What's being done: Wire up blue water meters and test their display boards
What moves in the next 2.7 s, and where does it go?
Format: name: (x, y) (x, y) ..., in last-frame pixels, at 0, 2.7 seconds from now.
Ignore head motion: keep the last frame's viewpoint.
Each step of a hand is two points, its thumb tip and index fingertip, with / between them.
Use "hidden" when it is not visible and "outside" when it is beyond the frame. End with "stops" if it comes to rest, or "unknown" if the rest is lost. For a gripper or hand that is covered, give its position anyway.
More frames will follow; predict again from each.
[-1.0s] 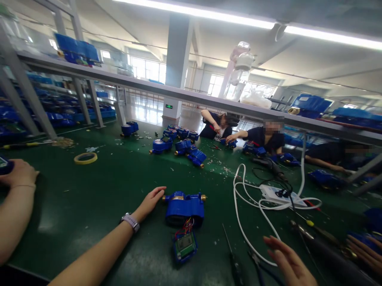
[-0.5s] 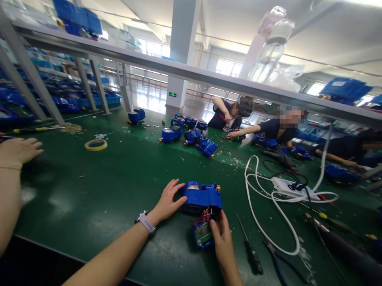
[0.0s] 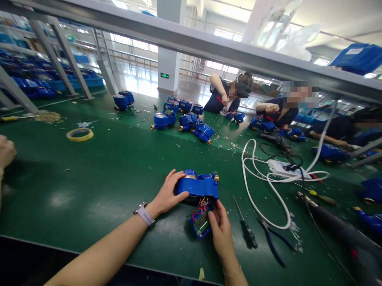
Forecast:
left hand: (188, 193)/(185, 176) (205, 228)/(204, 214)
right hand: (211, 211)/(215, 199) (357, 256)/(360, 260)

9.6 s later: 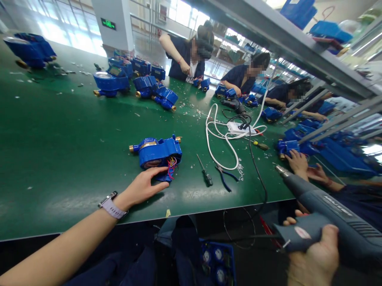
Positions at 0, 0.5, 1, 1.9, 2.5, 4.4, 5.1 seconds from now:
display board in blue frame: (165, 176) (166, 175) (169, 179) (165, 178) (157, 177) (156, 179) (156, 180)
dark gray heat gun: (331, 218) (286, 175) (231, 146) stops
dark-handled screwdriver: (205, 175) (205, 175) (205, 175) (176, 196) (180, 206) (180, 192) (177, 202)
left hand: (169, 182)/(169, 168) (173, 178)/(169, 166) (165, 172)/(169, 164) (155, 164)/(170, 169) (152, 157)/(172, 175) (155, 165)/(168, 175) (153, 168)/(168, 174)
right hand: (333, 229)/(307, 216) (292, 175)/(275, 176) (257, 176)/(265, 171) (177, 185)/(173, 182) (180, 204)/(175, 195) (191, 200)/(177, 193) (187, 208)/(173, 198)

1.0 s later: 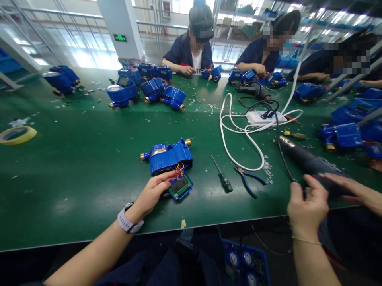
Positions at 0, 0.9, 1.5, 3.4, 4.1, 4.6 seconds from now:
display board in blue frame: (180, 188) (175, 189) (167, 188) stops
dark-handled screwdriver: (223, 179) (189, 207) (194, 220) (193, 202) (190, 214) (188, 218)
left hand: (175, 181)/(180, 171) (161, 176)/(181, 177) (158, 168)/(183, 183) (163, 175)/(180, 183) (162, 178)/(179, 181) (161, 177)/(177, 178)
right hand: (293, 180)/(304, 173) (189, 196)/(185, 192) (193, 218)/(188, 206) (205, 214)/(189, 206) (202, 223)/(186, 210) (191, 222)/(183, 213)

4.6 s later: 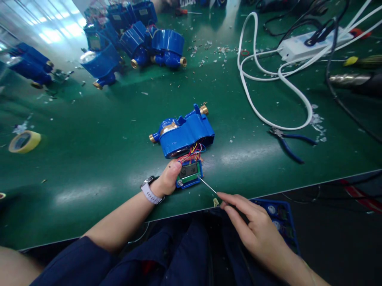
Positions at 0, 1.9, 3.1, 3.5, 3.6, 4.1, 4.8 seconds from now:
dark-handled screwdriver: (222, 199) (226, 188) (229, 198) (226, 187) (226, 187) (223, 191) (231, 209)
right hand: (228, 205)/(216, 196) (244, 197)/(221, 190) (237, 208)/(225, 196) (247, 199)/(222, 189) (248, 199)/(222, 189) (246, 216)/(219, 193) (233, 213)/(223, 201)

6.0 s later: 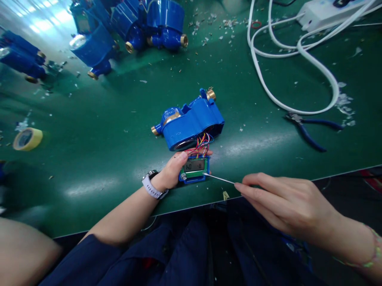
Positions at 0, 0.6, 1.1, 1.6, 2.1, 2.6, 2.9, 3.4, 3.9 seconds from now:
dark-handled screwdriver: (240, 185) (232, 195) (250, 202) (238, 191) (233, 199) (239, 194) (259, 198) (256, 195) (241, 187)
left hand: (188, 151)/(210, 154) (185, 150)/(208, 153) (183, 148)/(208, 150) (184, 151)/(207, 152) (187, 150)/(209, 153) (184, 149)/(205, 149) (183, 145)/(206, 149) stops
right hand: (253, 190)/(239, 189) (234, 195)/(227, 192) (260, 209)/(244, 198) (253, 202)/(235, 194) (236, 204)/(223, 194) (243, 195)/(231, 182) (266, 196)/(253, 185) (258, 199)/(243, 191) (261, 200)/(238, 190)

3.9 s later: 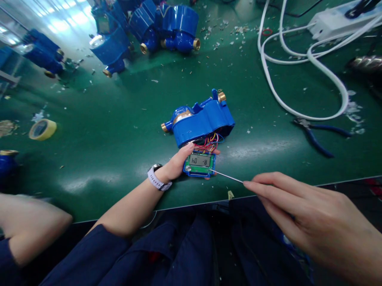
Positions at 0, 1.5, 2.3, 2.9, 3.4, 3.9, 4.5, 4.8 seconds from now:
dark-handled screwdriver: (249, 185) (256, 171) (255, 173) stops
left hand: (196, 141)/(216, 148) (190, 136)/(216, 143) stops
right hand: (269, 197)/(246, 188) (253, 174)/(250, 167) (251, 175)/(249, 168) stops

